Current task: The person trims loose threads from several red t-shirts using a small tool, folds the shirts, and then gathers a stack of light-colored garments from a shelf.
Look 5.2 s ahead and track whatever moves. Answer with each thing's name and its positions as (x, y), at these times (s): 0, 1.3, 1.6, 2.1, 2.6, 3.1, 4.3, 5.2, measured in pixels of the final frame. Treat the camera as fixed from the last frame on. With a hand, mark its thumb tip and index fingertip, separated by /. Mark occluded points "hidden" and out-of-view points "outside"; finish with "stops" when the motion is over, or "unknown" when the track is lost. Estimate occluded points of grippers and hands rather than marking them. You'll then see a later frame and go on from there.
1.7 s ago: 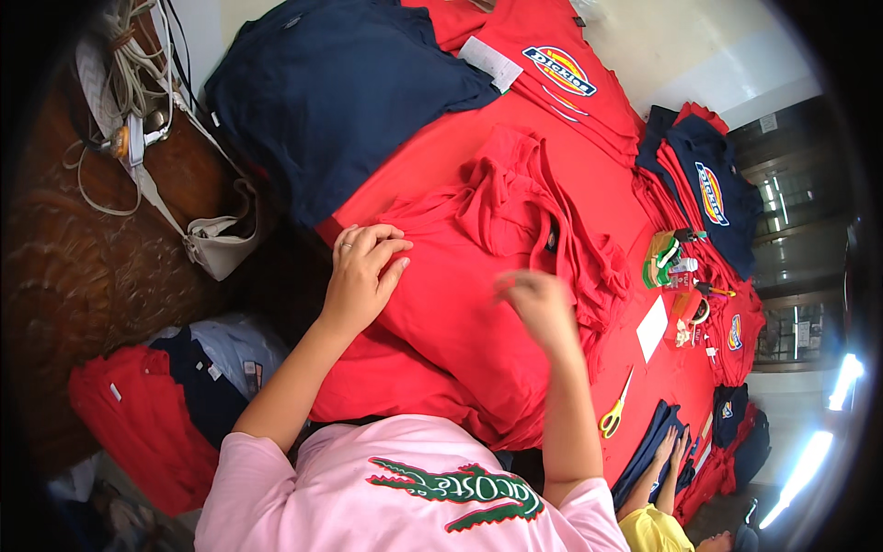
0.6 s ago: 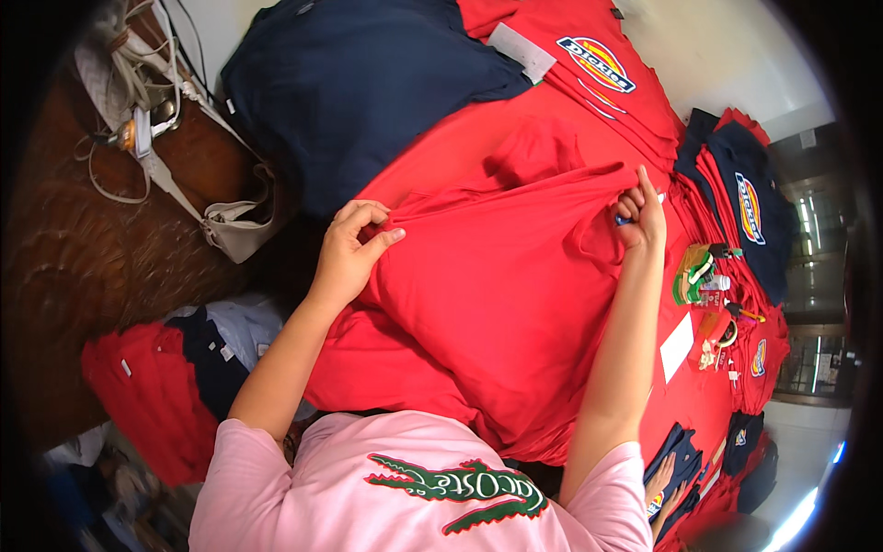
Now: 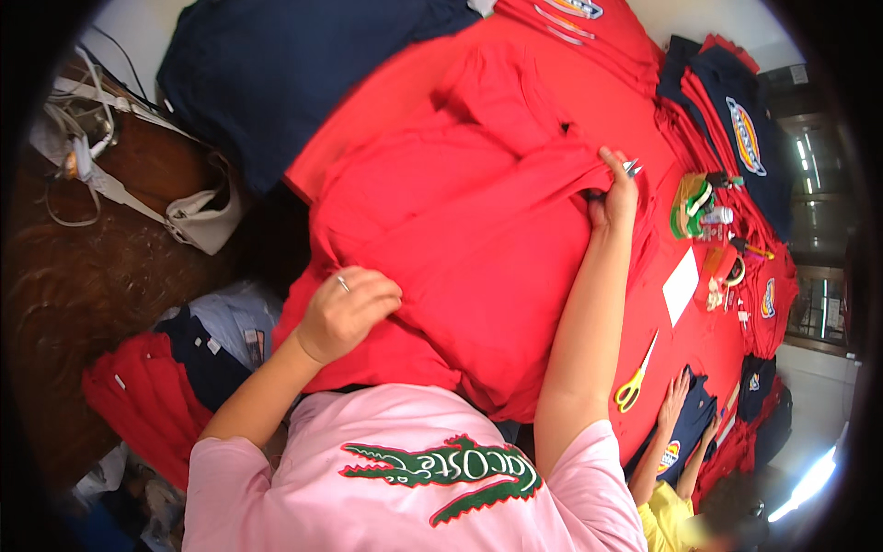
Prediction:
small dark thread snips: (628, 170) (629, 171) (647, 175) (564, 94) (635, 207) (645, 215) (659, 212) (527, 91)
red t-shirt: hidden hidden hidden (471, 127) (482, 230) (502, 228) (515, 258) (451, 262)
left hand: (385, 305)/(391, 304) (392, 305)/(414, 289) (353, 227)/(353, 201) (412, 173)/(400, 156) (386, 267)/(365, 247) (406, 270)/(408, 264) (413, 317)/(424, 318) (346, 196)/(330, 181)
right hand: (602, 150)/(607, 150) (604, 157)/(617, 130) (628, 138)/(642, 129) (545, 52)/(554, 64) (621, 177)/(609, 179) (648, 182)/(646, 192) (650, 216)/(658, 186) (493, 77)/(511, 82)

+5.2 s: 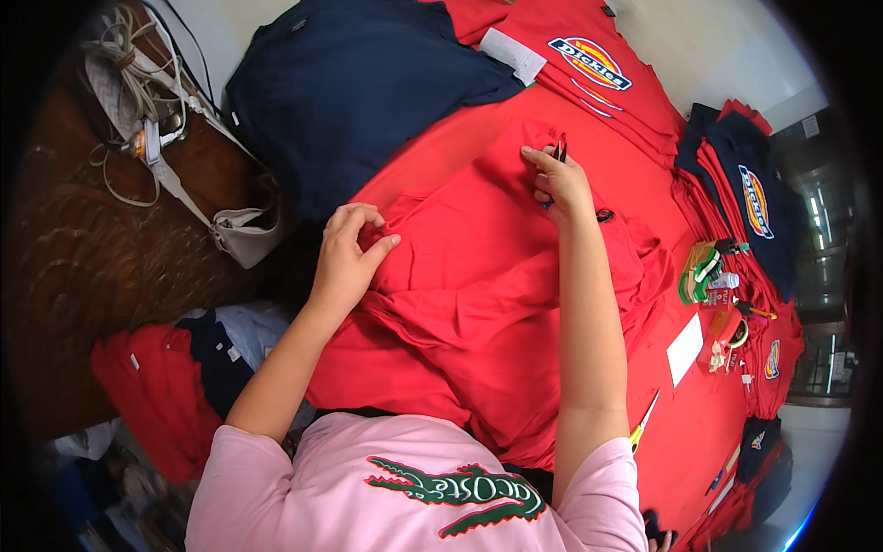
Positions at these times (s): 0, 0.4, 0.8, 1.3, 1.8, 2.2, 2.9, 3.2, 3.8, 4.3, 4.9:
small dark thread snips: (556, 163) hidden hidden hidden (595, 252) (474, 371) (480, 357) stops
red t-shirt: (469, 228) (519, 300) (515, 305) (508, 302) (503, 313) (512, 315) (510, 311) stops
left hand: (391, 240)/(378, 224) (428, 347)/(436, 345) (423, 347)/(429, 343) (423, 344)/(428, 340) (434, 350)/(426, 341) (437, 349)/(437, 335) (445, 342)/(438, 329) (443, 340)/(437, 329) stops
right hand: (528, 147)/(542, 153) (652, 264)/(651, 253) (655, 269)/(651, 253) (659, 266)/(654, 244) (592, 267)/(595, 242) (457, 378)/(478, 361) (468, 361)/(483, 352) (469, 357)/(485, 350) (463, 361)/(476, 348) (467, 357)/(480, 346) (470, 354)/(482, 344)

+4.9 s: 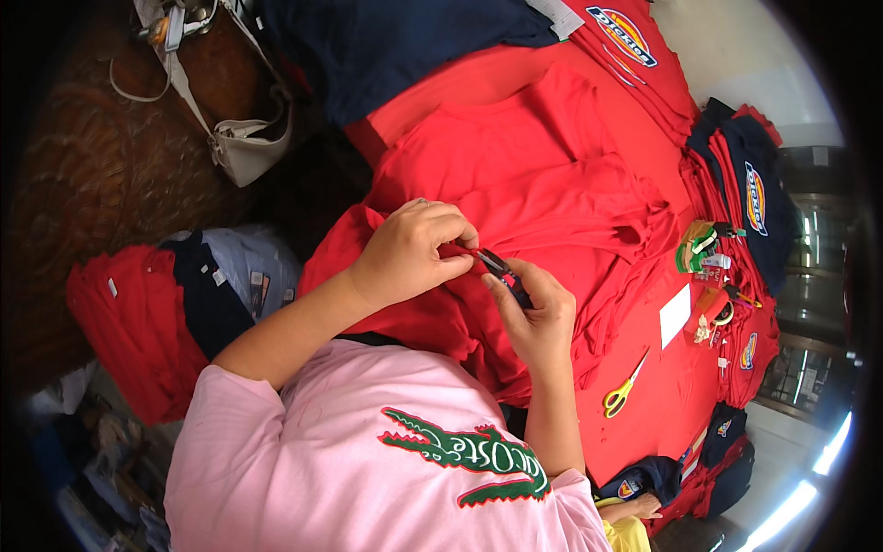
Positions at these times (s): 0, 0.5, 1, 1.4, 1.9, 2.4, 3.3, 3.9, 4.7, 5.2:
small dark thread snips: (505, 275) (633, 120) (679, 170) (685, 181) (692, 195) (699, 209) (669, 231) (674, 236) (511, 271) (506, 272)
red t-shirt: hidden (499, 147) (546, 178) (551, 245) (556, 244) (528, 234) hidden hidden hidden hidden
red t-shirt: hidden hidden hidden hidden hidden hidden (528, 231) (523, 250) (534, 246) (530, 247)
left hand: (465, 257)/(464, 245) (428, 140)/(421, 121) (449, 169)/(460, 153) (457, 281)/(476, 274) (458, 280)/(475, 273) (445, 205)/(449, 189) (448, 253)/(463, 255) (445, 264)/(457, 263) (479, 256)/(479, 245) (478, 258)/(479, 245)
right hand: (497, 275)/(510, 266) (614, 109)/(612, 113) (699, 149)/(685, 155) (678, 223)/(666, 206) (675, 223)/(669, 211) (692, 177)/(689, 183) (664, 207)/(655, 197) (673, 214)/(663, 199) (499, 275)/(517, 262) (490, 276)/(512, 266)

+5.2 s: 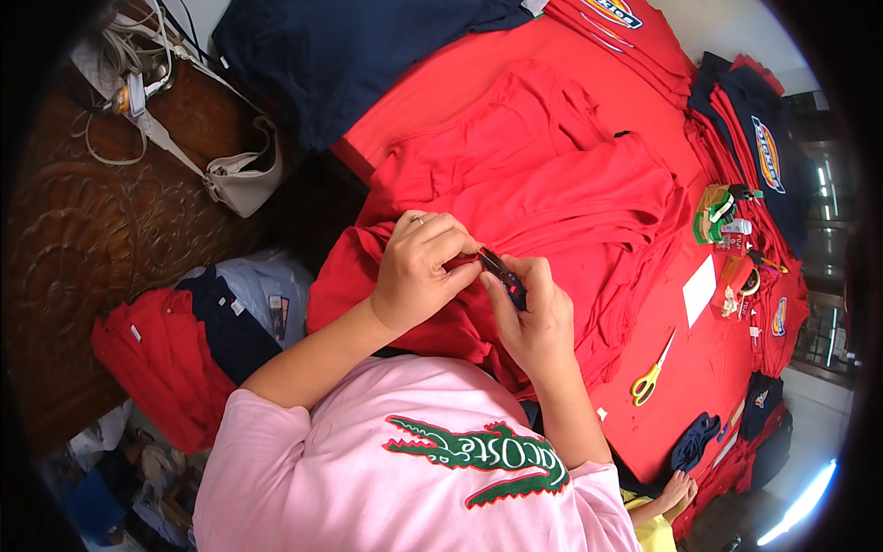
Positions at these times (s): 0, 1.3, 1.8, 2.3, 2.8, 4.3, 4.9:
small dark thread snips: (502, 275) (631, 110) (666, 197) (663, 228) (482, 248) (606, 129) (627, 120)
red t-shirt: (531, 241) (501, 244) hidden hidden hidden hidden hidden
red t-shirt: hidden (496, 151) (518, 195) (515, 227) (521, 222) (514, 245) hidden
left hand: (474, 262)/(470, 250) (395, 184)/(378, 169) (404, 193)/(392, 189) (425, 223)/(420, 215) (440, 227)/(430, 221) (422, 224)/(416, 207) (401, 167)/(394, 165)
right hand: (487, 281)/(508, 268) (627, 79)/(631, 95) (681, 170)/(677, 184) (655, 224)/(656, 220) (470, 253)/(487, 237) (598, 114)/(586, 120) (602, 99)/(613, 113)

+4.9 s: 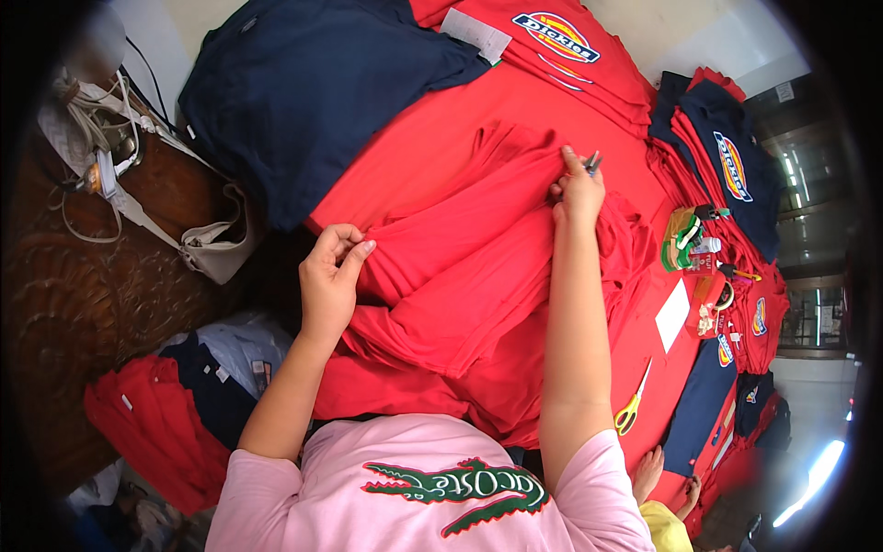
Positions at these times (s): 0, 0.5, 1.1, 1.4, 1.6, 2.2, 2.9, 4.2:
small dark thread snips: (590, 166) (643, 206) (662, 239) (607, 134) (564, 163) (608, 180) (620, 196) (558, 169)
red t-shirt: (462, 235) (514, 313) (521, 344) (490, 340) (490, 340) hidden hidden hidden
red t-shirt: hidden hidden hidden (480, 213) (468, 227) (470, 234) (505, 268) (466, 318)
left hand: (370, 243)/(363, 241) (411, 328)/(416, 313) (438, 374)/(449, 368) (401, 272)/(399, 252) (400, 246)/(383, 216) (373, 225)/(371, 234) (422, 313)/(412, 310) (386, 248)/(366, 235)
right hand: (565, 147)/(576, 160) (650, 201)/(643, 187) (652, 216)/(648, 215) (590, 131)/(584, 143) (533, 151)/(548, 171) (611, 158)/(609, 173) (649, 181)/(636, 185) (540, 143)/(537, 156)

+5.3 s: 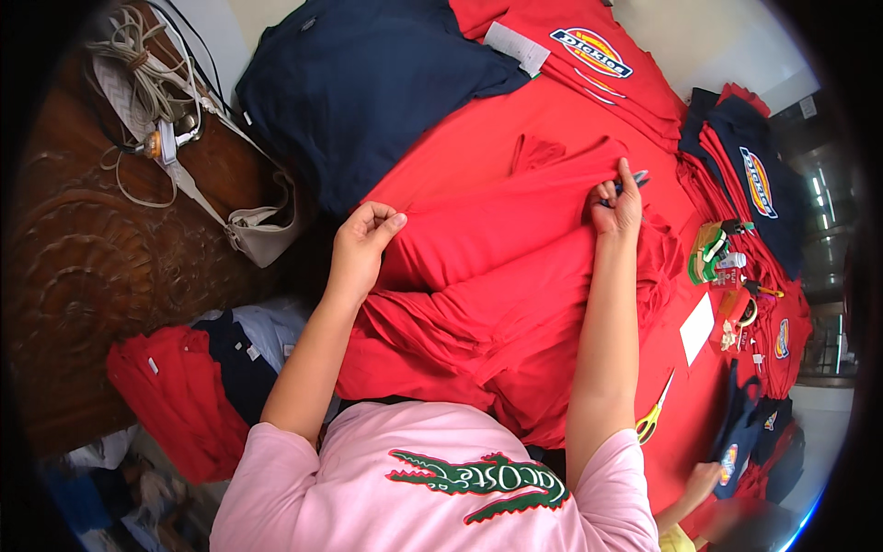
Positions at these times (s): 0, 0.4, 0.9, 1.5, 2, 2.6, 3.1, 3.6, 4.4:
small dark thread snips: (626, 185) (688, 292) (676, 236) (583, 165) (577, 164) hidden hidden hidden (640, 349)
red t-shirt: (497, 228) (539, 306) (535, 316) (491, 304) hidden hidden hidden hidden hidden
red t-shirt: hidden (493, 232) (493, 232) (484, 232) (495, 235) (558, 315) (528, 336) (526, 347) (528, 380)
left hand: (404, 219)/(400, 223) (462, 364)/(466, 356) (465, 366)/(473, 351) (421, 250)/(401, 233) (425, 245)/(411, 238) (444, 354)/(453, 350) (444, 378)/(443, 364) (457, 418)/(457, 408) (405, 454)/(421, 472)
right hand: (628, 160)/(628, 175) (678, 265)/(674, 265) (659, 219)/(666, 218) (557, 154)/(562, 165) (568, 147)/(574, 159) (721, 268)/(707, 253) (690, 296)/(665, 271) (687, 293)/(663, 267) (635, 351)/(642, 343)

